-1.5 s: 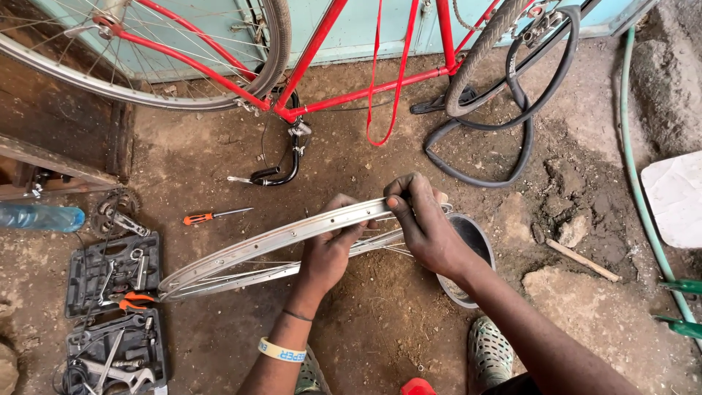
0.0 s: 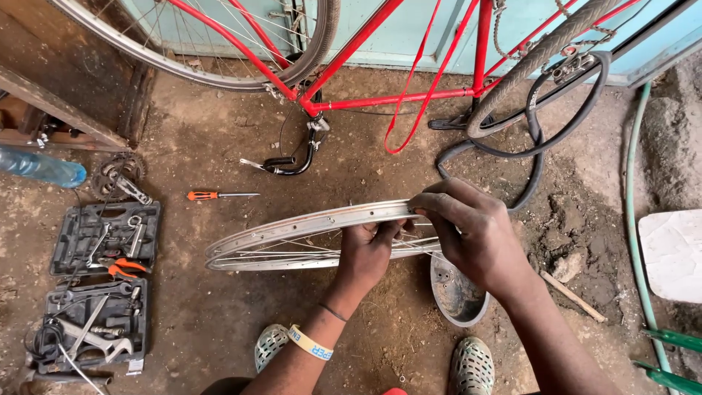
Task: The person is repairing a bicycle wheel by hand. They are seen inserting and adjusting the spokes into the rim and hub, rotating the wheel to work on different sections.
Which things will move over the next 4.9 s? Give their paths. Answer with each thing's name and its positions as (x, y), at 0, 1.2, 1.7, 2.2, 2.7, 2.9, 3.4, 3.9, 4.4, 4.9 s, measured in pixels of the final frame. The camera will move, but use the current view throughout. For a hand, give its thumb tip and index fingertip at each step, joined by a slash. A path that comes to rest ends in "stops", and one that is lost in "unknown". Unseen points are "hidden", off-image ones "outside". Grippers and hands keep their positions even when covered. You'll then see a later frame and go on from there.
silver spoked bicycle wheel without tire: (335, 238) (303, 282) (296, 281) (291, 284) (289, 280) (291, 281) (324, 267) (320, 267) (324, 282) (337, 283)
left hand: (406, 219)/(414, 220) (391, 245)/(402, 254) (389, 242)/(402, 246) (384, 245)/(397, 252) (380, 245)/(391, 252) (382, 244)/(394, 251) (363, 229)/(377, 236) (351, 210)/(366, 242) (363, 245)/(346, 251) (358, 295)/(343, 308)
right hand: (418, 205)/(410, 210) (386, 236)/(401, 242) (381, 229)/(400, 235) (373, 231)/(397, 242) (367, 234)/(387, 240) (361, 233)/(386, 240) (416, 291)/(427, 289) (372, 332)/(380, 308) (360, 284)/(367, 278) (386, 263)/(370, 259)

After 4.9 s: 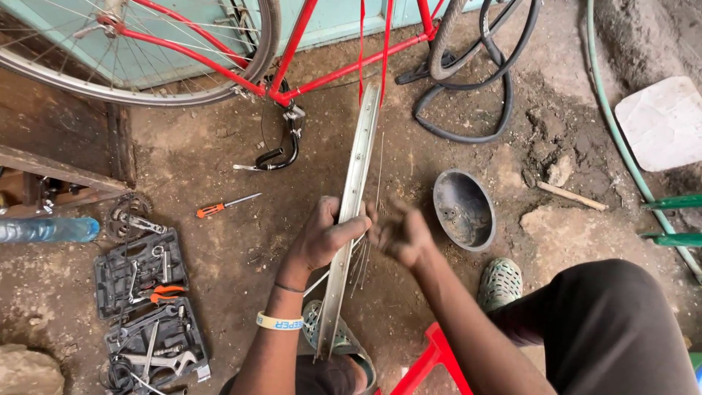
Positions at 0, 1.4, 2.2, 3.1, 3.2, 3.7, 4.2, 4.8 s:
silver spoked bicycle wheel without tire: (349, 219) (363, 233) (374, 208) (363, 199) (359, 199) (337, 203) (335, 206) (339, 229)
left hand: (369, 223)/(360, 239) (380, 255)/(360, 266) (372, 209)/(354, 206) (341, 196)/(340, 185) (340, 198)/(338, 185) (339, 193)/(334, 181) (324, 179)/(308, 183) (327, 177)/(324, 190)
right hand: (388, 204)/(374, 206) (384, 204)/(384, 208) (409, 204)/(438, 197) (410, 218)/(408, 213) (417, 223)/(413, 210) (363, 228)/(360, 217) (332, 247)/(335, 246) (366, 228)/(365, 220)

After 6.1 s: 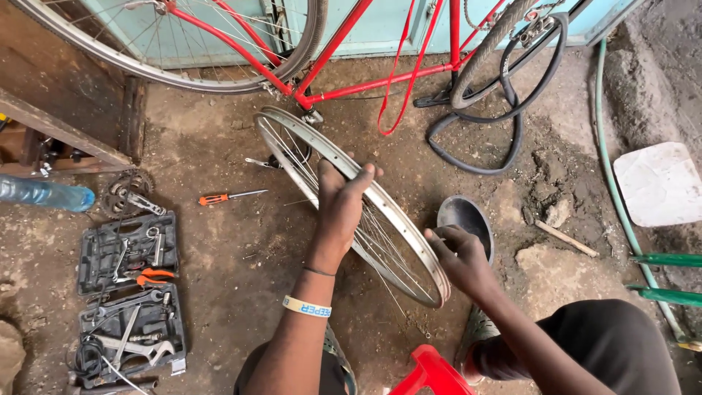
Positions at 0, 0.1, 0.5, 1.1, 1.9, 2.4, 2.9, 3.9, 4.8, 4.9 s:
silver spoked bicycle wheel without tire: (353, 208) (349, 205) (351, 207) (361, 210) (351, 214) (345, 212) (357, 211) (379, 205) (378, 201) (381, 194)
left hand: (371, 171)/(353, 155) (381, 179)/(360, 156) (397, 200)/(372, 158) (368, 164)/(348, 148) (373, 173)/(371, 168) (370, 181)/(371, 176) (389, 196)/(389, 191) (405, 181)/(403, 177) (406, 173)/(404, 169) (402, 172)/(400, 168)
right hand: (425, 234)/(425, 244) (428, 230)/(424, 235) (413, 192)/(410, 203) (458, 216)/(455, 222) (347, 191)/(337, 175) (342, 190)/(340, 185) (384, 142)/(377, 152) (380, 266)/(372, 266) (393, 191)/(396, 189) (388, 217)/(389, 217)

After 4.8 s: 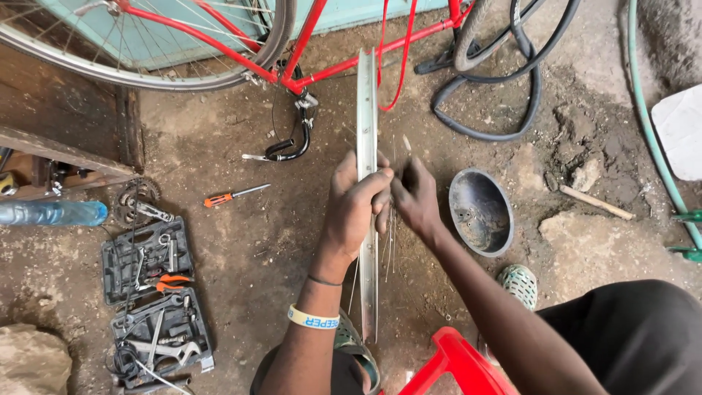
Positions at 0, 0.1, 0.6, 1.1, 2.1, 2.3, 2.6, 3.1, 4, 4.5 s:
silver spoked bicycle wheel without tire: (369, 197) (364, 196) (354, 205) (346, 210) (332, 184) (326, 179) (336, 186) (343, 185) (304, 196) (355, 187)
left hand: (390, 170)/(389, 164) (385, 170)/(384, 163) (366, 168)/(366, 168) (353, 163)/(351, 153) (346, 158)/(317, 140) (349, 156)/(320, 140) (336, 146)/(309, 133) (332, 145)/(304, 128) (322, 154)/(293, 142) (380, 193)/(366, 179)
right hand: (390, 180)/(393, 177) (386, 210)/(386, 210) (406, 293)/(383, 278) (378, 244)/(384, 226) (424, 202)/(426, 194) (383, 232)/(383, 211) (351, 220)/(350, 210) (373, 223)/(359, 213) (393, 178)/(395, 178) (385, 177)/(391, 178)

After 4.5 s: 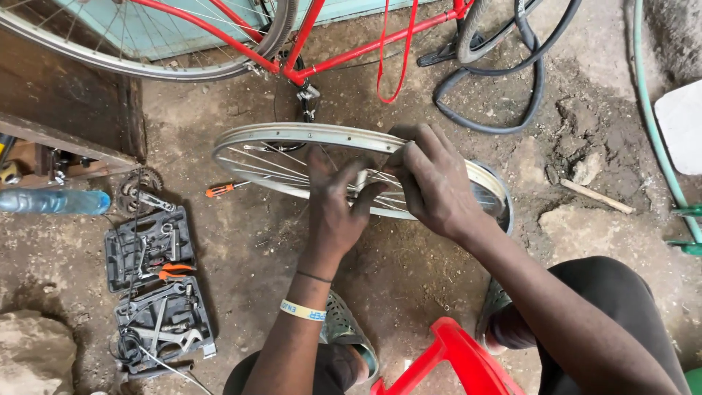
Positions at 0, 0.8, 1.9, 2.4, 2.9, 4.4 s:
silver spoked bicycle wheel without tire: (360, 173) (378, 191) (382, 200) (407, 220) (382, 204) (317, 189)
left hand: (385, 180)/(371, 167) (385, 156)/(387, 158) (381, 160)/(393, 175) (403, 155)/(412, 176) (365, 140)/(381, 156) (304, 132)/(316, 128)
right hand: (390, 164)/(395, 165) (447, 152)/(437, 135) (398, 238)/(386, 220) (437, 279)/(430, 271) (442, 269)/(430, 259) (419, 167)/(418, 171)

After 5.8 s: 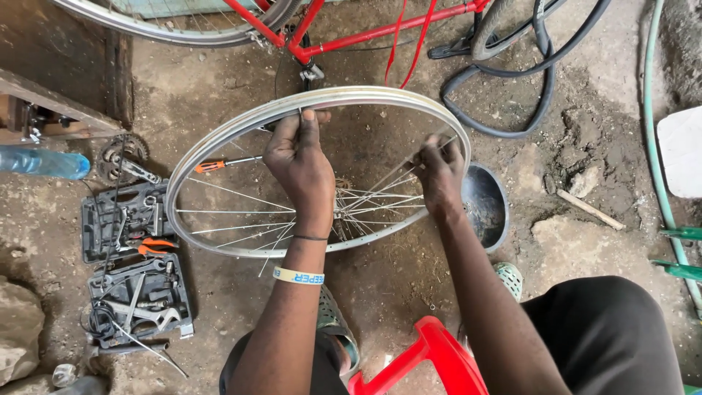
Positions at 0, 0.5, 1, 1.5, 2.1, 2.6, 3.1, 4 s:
silver spoked bicycle wheel without tire: (319, 172) (319, 172) (310, 175) (316, 168) (342, 157) (348, 155) (346, 155) (357, 140)
left hand: (309, 109)/(323, 111) (291, 112)/(305, 110) (293, 109)/(311, 114) (309, 107)/(326, 112) (339, 102)/(352, 111) (345, 101)/(357, 111) (339, 112)/(349, 123) (390, 148)/(400, 144)
right hand: (434, 136)/(431, 136) (448, 137)/(436, 128) (436, 164)/(433, 153) (414, 144)/(416, 135) (398, 167)/(389, 169) (413, 150)/(406, 146) (410, 155)/(424, 151) (410, 145)/(420, 142)

